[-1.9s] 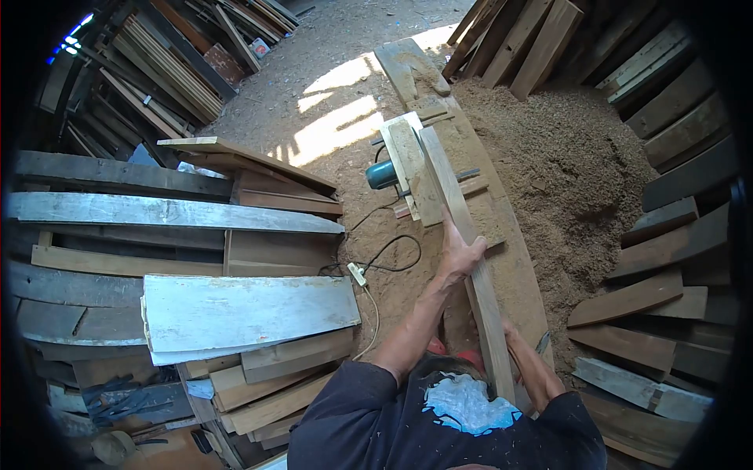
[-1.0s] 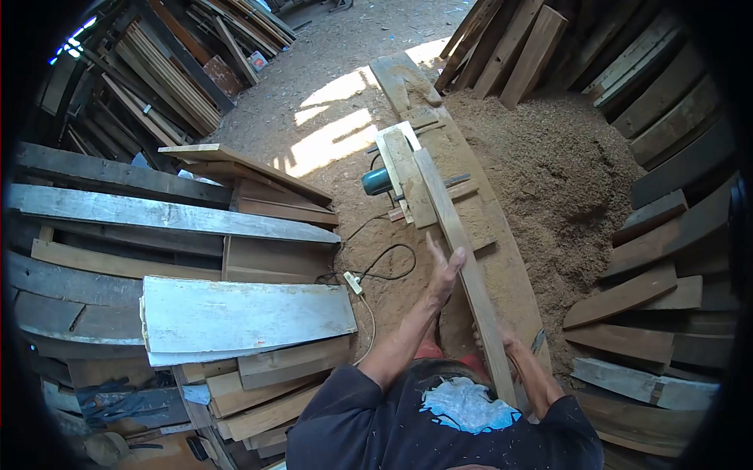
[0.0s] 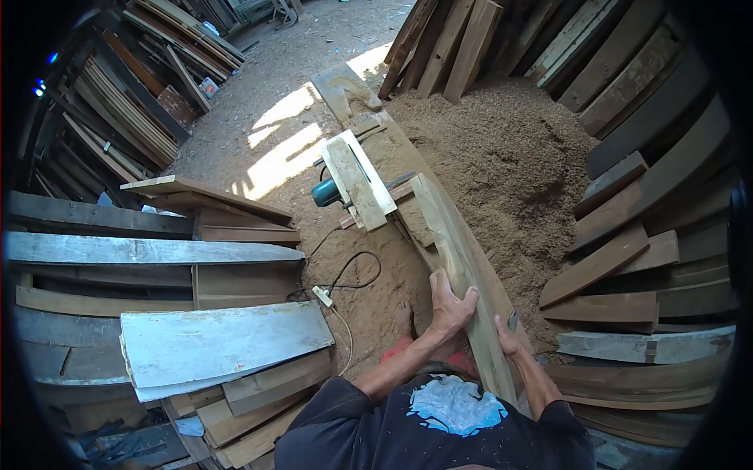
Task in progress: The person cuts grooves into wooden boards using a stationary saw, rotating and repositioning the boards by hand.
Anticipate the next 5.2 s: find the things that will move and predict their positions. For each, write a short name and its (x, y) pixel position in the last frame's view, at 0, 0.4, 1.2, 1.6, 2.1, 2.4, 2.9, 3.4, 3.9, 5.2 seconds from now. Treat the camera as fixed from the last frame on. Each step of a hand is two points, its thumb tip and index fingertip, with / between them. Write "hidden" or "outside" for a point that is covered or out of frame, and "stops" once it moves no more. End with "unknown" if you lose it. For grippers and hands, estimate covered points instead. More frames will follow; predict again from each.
wide wooden board: (473, 288) (440, 267) (423, 255) (419, 248) (416, 242) (414, 239) (413, 238) (442, 271) (490, 286) (421, 263)
left hand: (473, 288)/(450, 265) (460, 278)/(414, 245) (434, 254)/(390, 228) (425, 243)/(383, 217) (422, 236)/(381, 212) (420, 232)/(377, 206) (418, 229)/(376, 203) (415, 270)/(427, 267) (477, 289)/(471, 279) (440, 266)/(396, 241)
right hand: (496, 315)/(477, 321) (470, 309)/(451, 331) (443, 295)/(436, 323) (439, 284)/(430, 315) (436, 279)/(426, 308) (433, 275)/(424, 306) (432, 272)/(423, 302) (465, 319)/(451, 339) (524, 295)/(511, 303) unknown

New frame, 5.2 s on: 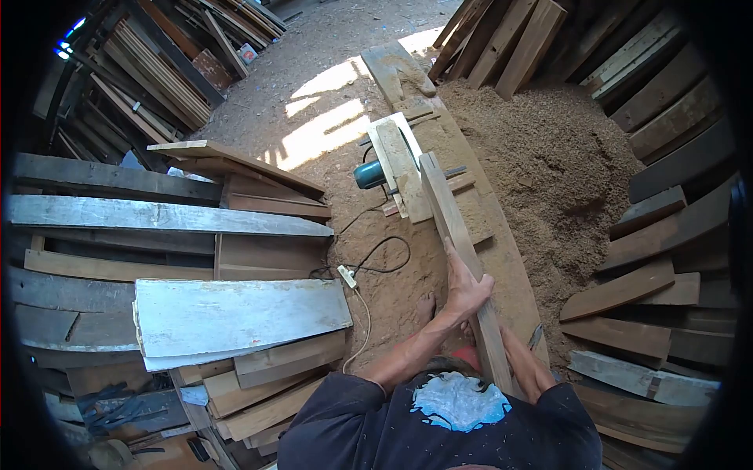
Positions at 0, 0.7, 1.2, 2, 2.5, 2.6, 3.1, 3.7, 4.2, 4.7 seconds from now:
wide wooden board: (468, 268) (460, 243) (457, 235) (493, 277) (539, 334) (545, 346) (607, 369) (668, 206) (519, 59) (484, 65)
left hand: (487, 275)/(445, 240) (473, 243)/(433, 209) (470, 230)/(428, 197) (511, 304)/(495, 248) (538, 412)/(557, 406) (538, 416)/(562, 409) (603, 397)/(622, 364) (634, 131)/(623, 113) (408, 8)/(444, 14) (394, 20)/(422, 20)

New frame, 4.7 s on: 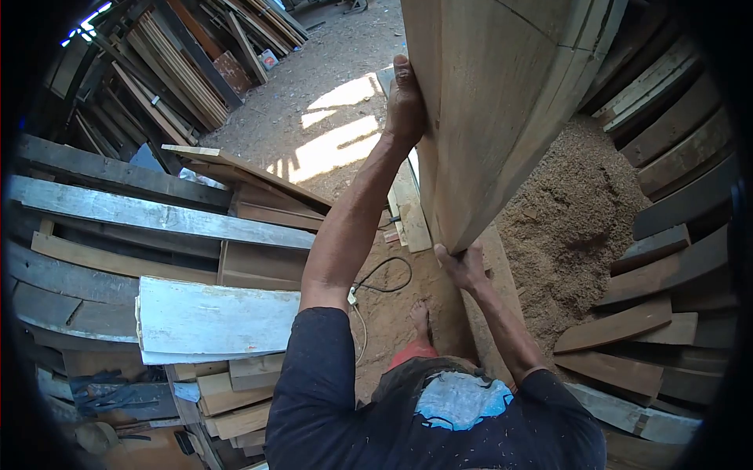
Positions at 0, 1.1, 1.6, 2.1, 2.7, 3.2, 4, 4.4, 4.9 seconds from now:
wide wooden board: (488, 106) (460, 102) (459, 93) (457, 89) (454, 83) (447, 79) (440, 73) (437, 68) (431, 63)
left hand: (398, 59)/(429, 55) (475, 132)/(437, 62) (470, 135)/(412, 56) (469, 126)/(447, 81) (465, 119)/(447, 80) (457, 106)/(365, 25) (446, 93)/(375, 17) (438, 81)/(391, 17) (435, 74)/(385, 11)
right hand: (440, 245)/(446, 237) (429, 235)/(434, 219) (427, 224)/(431, 214) (424, 217)/(428, 211) (423, 210)/(427, 203) (419, 204)/(424, 198) (418, 191)/(420, 189) (416, 186)/(417, 183) (414, 182)/(419, 178)

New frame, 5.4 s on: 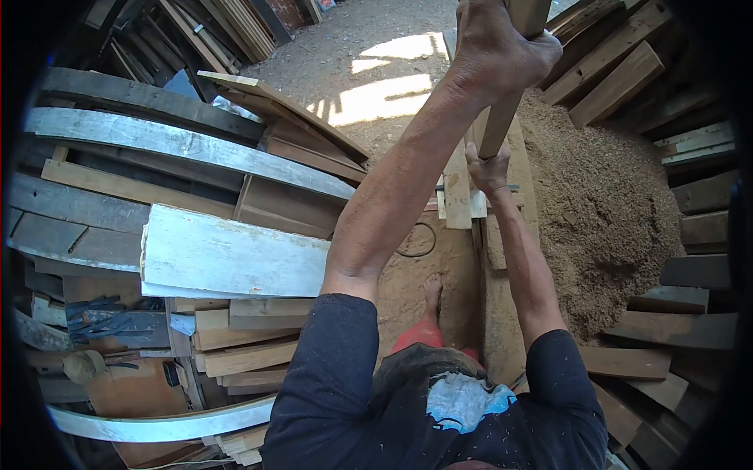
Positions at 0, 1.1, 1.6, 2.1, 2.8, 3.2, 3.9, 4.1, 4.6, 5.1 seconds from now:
wide wooden board: (526, 23) (495, 95) (492, 95) (488, 87) (480, 64) (474, 47) (529, 36) (534, 113) (578, 223) (589, 225)
left hand: (543, 30)/outside (535, 20)/outside (526, 13)/outside (521, 4)/outside outside outside outside (482, 51)/(492, 19) (615, 251)/(612, 212) (619, 244)/(610, 195)
right hand: (471, 146)/(477, 143) (468, 129)/(473, 125) (467, 125)/(472, 120) (467, 117)/(470, 114) (462, 99)/(467, 96) (459, 82)/(462, 80) (553, 90)/(562, 68) (604, 166)/(582, 148) (587, 220)/(561, 208) (523, 326)/(566, 295)

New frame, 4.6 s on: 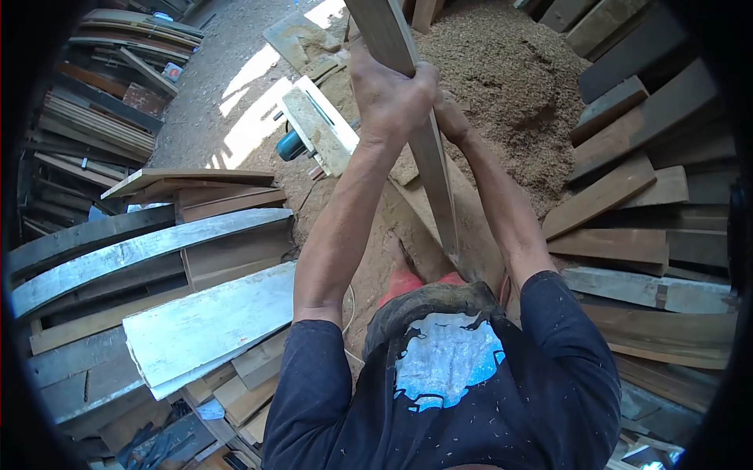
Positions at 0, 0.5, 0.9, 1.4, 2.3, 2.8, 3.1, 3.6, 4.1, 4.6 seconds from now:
wide wooden board: (406, 82) (400, 71) (377, 64) outside outside outside outside outside outside outside
left hand: (425, 64)/(396, 41) (425, 56)/(380, 31) (412, 65)/(361, 31) outside (291, 2)/outside outside outside outside outside outside
right hand: (430, 79)/(407, 90) (436, 204)/(454, 150) (438, 221)/(453, 172) (363, 155)/(360, 130) (339, 151)/(337, 133) (330, 141)/(332, 127) (328, 137)/(330, 124) (325, 130)/(326, 120) (320, 123)/(321, 116) (317, 120)/(317, 111)

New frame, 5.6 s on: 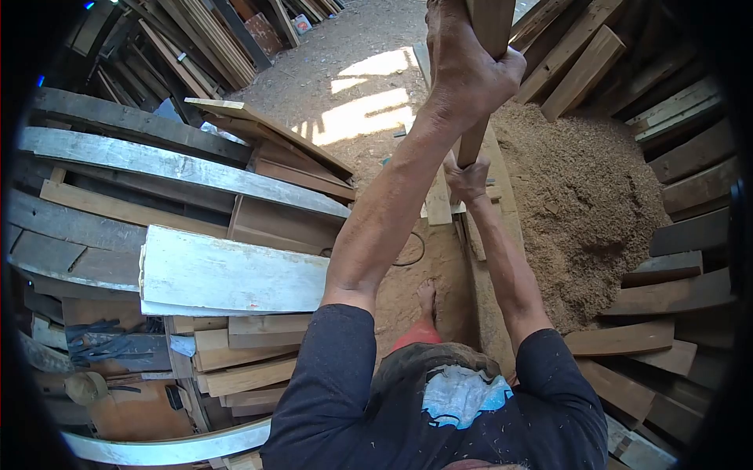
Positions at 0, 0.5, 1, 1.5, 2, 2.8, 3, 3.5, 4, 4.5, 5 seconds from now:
wide wooden board: (492, 33) (487, 30) (465, 113) (462, 106) (458, 98) (451, 89) (451, 86) (441, 65) (431, 45) (563, 40) (578, 356)
left hand: (502, 40)/outside (497, 35)/outside (491, 23)/outside (483, 16)/outside (477, 11)/outside outside outside outside outside (359, 97)/(306, 90) (485, 391)/(472, 376)
right hand: (448, 153)/(452, 154) (445, 145)/(449, 147) (443, 134)/(449, 137) (441, 125)/(447, 125) (439, 117)/(445, 120) (434, 103)/(441, 108) (434, 99)/(441, 102) (427, 80)/(433, 81) (416, 57)/(423, 56) (576, 99)/(583, 73) (630, 314)/(627, 300)

